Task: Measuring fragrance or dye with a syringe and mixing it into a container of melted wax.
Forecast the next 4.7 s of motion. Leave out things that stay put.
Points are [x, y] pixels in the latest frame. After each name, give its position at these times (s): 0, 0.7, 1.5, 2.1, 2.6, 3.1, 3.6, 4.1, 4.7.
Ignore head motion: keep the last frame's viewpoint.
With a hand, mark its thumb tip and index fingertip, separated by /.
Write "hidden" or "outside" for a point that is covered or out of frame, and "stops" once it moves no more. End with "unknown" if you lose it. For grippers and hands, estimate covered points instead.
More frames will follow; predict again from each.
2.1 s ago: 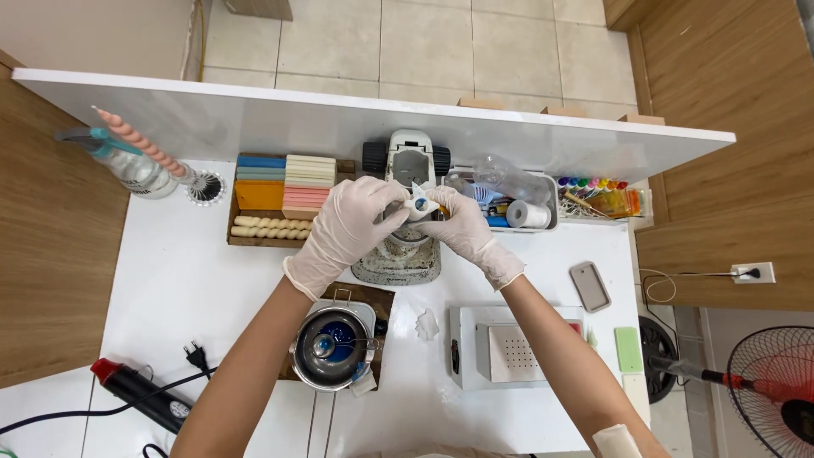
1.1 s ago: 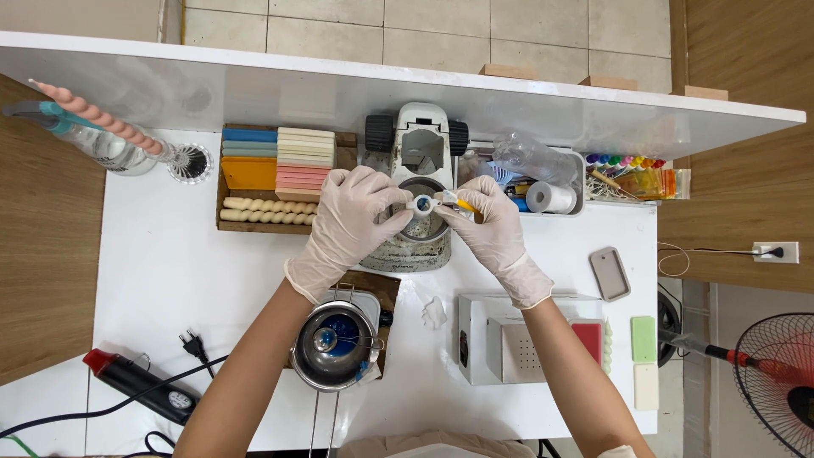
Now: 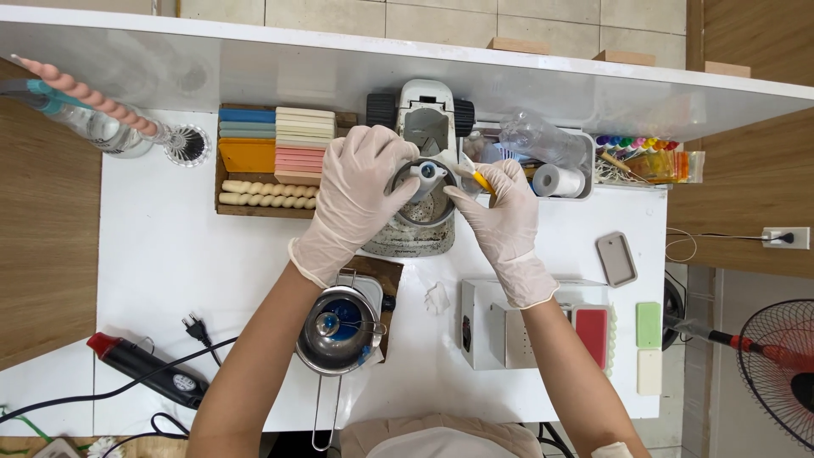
yellow-handled palette knife: [476, 177] [466, 326] [423, 339] [430, 356] [420, 363] [401, 394] [376, 379] [370, 364] [364, 363]
folded white tissue: [374, 355] [374, 355] [364, 348] [367, 340] [379, 358] [368, 389] [349, 374] [346, 367] [330, 360]
left hand: [414, 182]/[411, 156] outside [383, 352]/[365, 344] [373, 338]/[363, 337] [383, 353]/[374, 355] [365, 390]/[360, 363] [342, 376]/[345, 350] [339, 371]/[342, 345] [329, 362]/[331, 340]
right hand: [448, 193]/[466, 167] [465, 341]/[450, 317] [430, 354]/[423, 340] [437, 371]/[432, 356] [427, 376]/[424, 358] [408, 404]/[392, 383] [384, 389]/[370, 369] [379, 375]/[373, 353] [377, 373]/[369, 350]

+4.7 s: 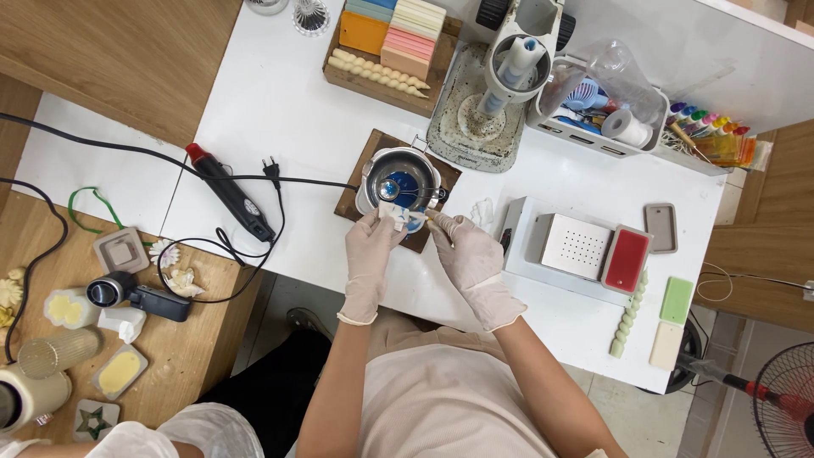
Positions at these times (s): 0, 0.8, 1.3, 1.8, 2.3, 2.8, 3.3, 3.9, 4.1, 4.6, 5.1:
yellow-handled palette knife: [424, 219] [422, 215] [424, 214] [425, 211] [446, 212] [430, 203] [415, 198] [416, 201] [423, 194] [442, 211] [453, 235]
folded white tissue: [393, 215] [393, 211] [394, 211] [396, 212] [444, 274] stops
left hand: [391, 217]/[395, 207] [390, 215]/[396, 206] [392, 214]/[394, 205] [395, 215]/[396, 205] [443, 275]/[440, 260] [381, 252]/[346, 224] [383, 247]/[368, 224] [386, 249]/[369, 225] [387, 249]/[369, 226] [387, 251]/[370, 231] [384, 253]/[368, 236]
right hand: [433, 229]/[431, 212] [429, 225]/[429, 210] [429, 221]/[430, 211] [430, 219]/[433, 209] [441, 214]/[447, 210] [441, 199]/[446, 200] [420, 206]/[429, 202] [425, 201]/[425, 197] [437, 195]/[432, 188] [454, 221]/[465, 216] [459, 242]/[455, 231]

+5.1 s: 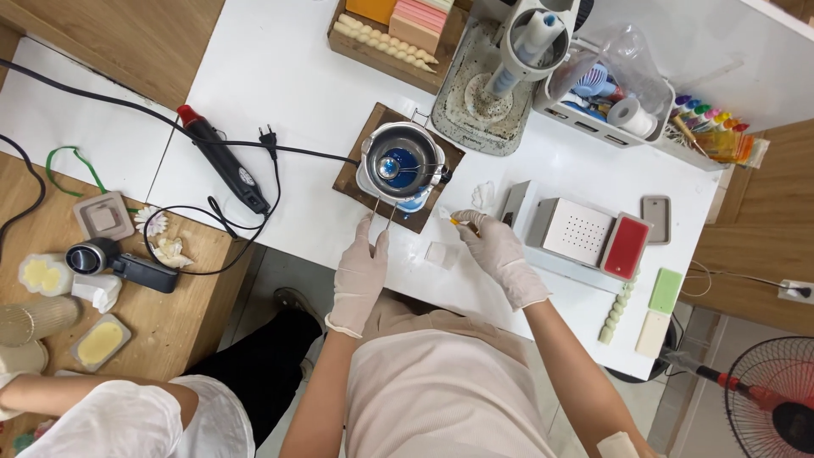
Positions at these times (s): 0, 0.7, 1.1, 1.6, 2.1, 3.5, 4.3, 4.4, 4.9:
yellow-handled palette knife: [455, 221] [421, 225] [412, 228] [405, 224] [398, 219] [412, 199] [455, 237] [460, 230] [429, 233]
left hand: [385, 235]/[368, 217] [344, 247]/[330, 227] [361, 235]/[352, 204] [356, 233]/[353, 218] [361, 236]/[355, 203] [380, 226]/[400, 228] [376, 224]/[394, 228] [367, 224]/[384, 227] [315, 261]/[337, 260]
right hand: [461, 228]/[458, 217] [424, 238]/[425, 227] [411, 240]/[413, 231] [404, 233]/[406, 228] [393, 229]/[398, 225] [418, 222]/[415, 197] [460, 246]/[458, 233] [462, 237]/[461, 225] [433, 239]/[435, 243]

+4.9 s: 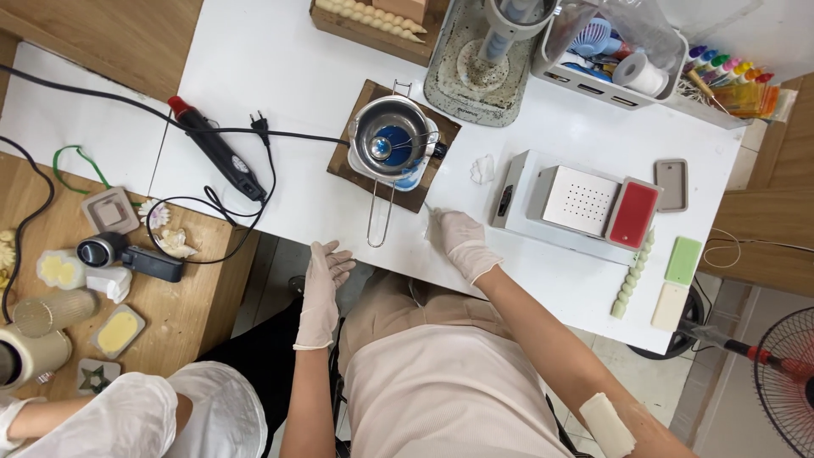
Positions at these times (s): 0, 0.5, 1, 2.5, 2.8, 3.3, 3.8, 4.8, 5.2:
yellow-handled palette knife: [431, 211] [409, 220] [410, 222] hidden hidden [388, 217] [404, 237] [430, 178] [450, 189]
left hand: [314, 243]/[339, 242] [326, 251]/[350, 250] [326, 258]/[347, 258] [326, 258]/[345, 259] [323, 259]/[343, 260] [325, 257]/[345, 257] [324, 247]/[345, 246] [377, 207]/[399, 211] [378, 206]/[401, 209]
right hand: [435, 217]/[438, 221] [409, 226]/[410, 225] [412, 234]/[414, 230] [379, 214]/[381, 213] [372, 218]/[372, 207] [379, 212]/[380, 207] [411, 238]/[402, 237] [435, 198]/[430, 171] [453, 203]/[451, 178]

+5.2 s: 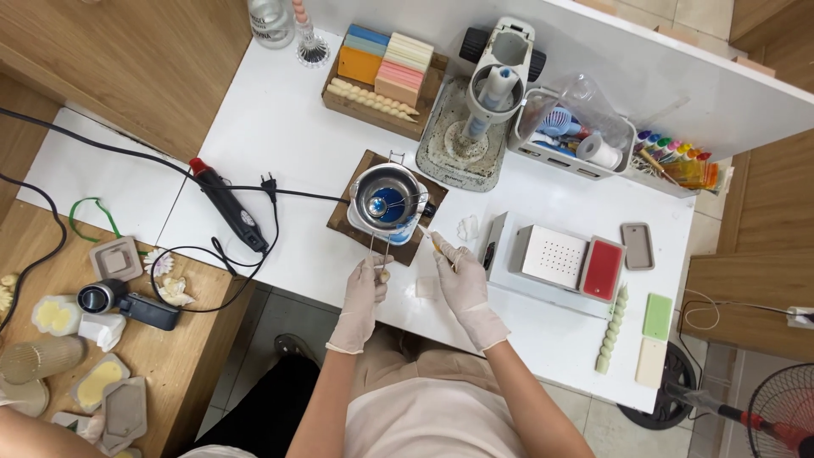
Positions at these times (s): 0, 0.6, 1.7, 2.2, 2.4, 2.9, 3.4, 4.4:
yellow-handled palette knife: [434, 243] [433, 255] [406, 229] [399, 230] [403, 232] [408, 232] [414, 255] [393, 222]
steel melting pot with wire handle: [387, 198] [378, 202] [401, 198] stops
left hand: [369, 258]/[390, 261] [369, 264]/[389, 269] [384, 241]/[408, 262] [382, 237]/[406, 256] [384, 237]/[404, 257] stops
right hand: [437, 255]/[435, 234] [434, 244]/[421, 235] [407, 237]/[410, 223] [396, 237]/[398, 220] [400, 240]/[403, 221] [408, 245]/[409, 225] [413, 262]/[413, 243] [402, 246]/[396, 220]

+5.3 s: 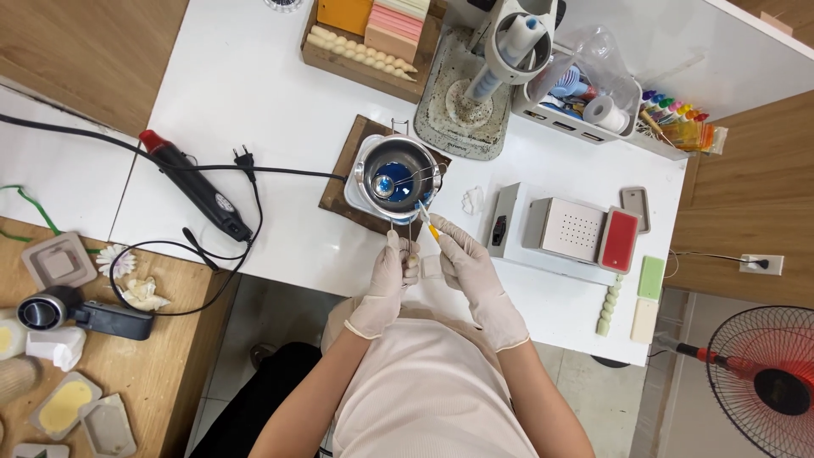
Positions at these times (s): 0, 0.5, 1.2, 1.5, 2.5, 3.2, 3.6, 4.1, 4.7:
yellow-handled palette knife: [431, 226] [452, 211] [449, 239] [461, 262] [462, 247] [443, 205] [442, 208] [442, 209] [450, 206]
folded white tissue: [431, 266] [431, 266] [431, 266] [443, 264] [442, 255] [417, 219] [417, 220] [421, 218] [424, 217]
left hand: [391, 230]/[415, 253] [386, 232]/[408, 252] [368, 227]/[390, 245] [342, 223]/[366, 234] [443, 260]/[432, 257] [397, 225]/[398, 221] [400, 220]/[403, 219] [408, 218]/[410, 213] [414, 223]/[414, 215]
right hand: [443, 239]/[431, 222] [459, 219]/[441, 218] [457, 247]/[440, 248] [465, 256]/[453, 264] [452, 256]/[449, 250] [432, 214]/[433, 217] [429, 214]/[434, 221] [429, 214]/[431, 222] [436, 211]/[441, 222]

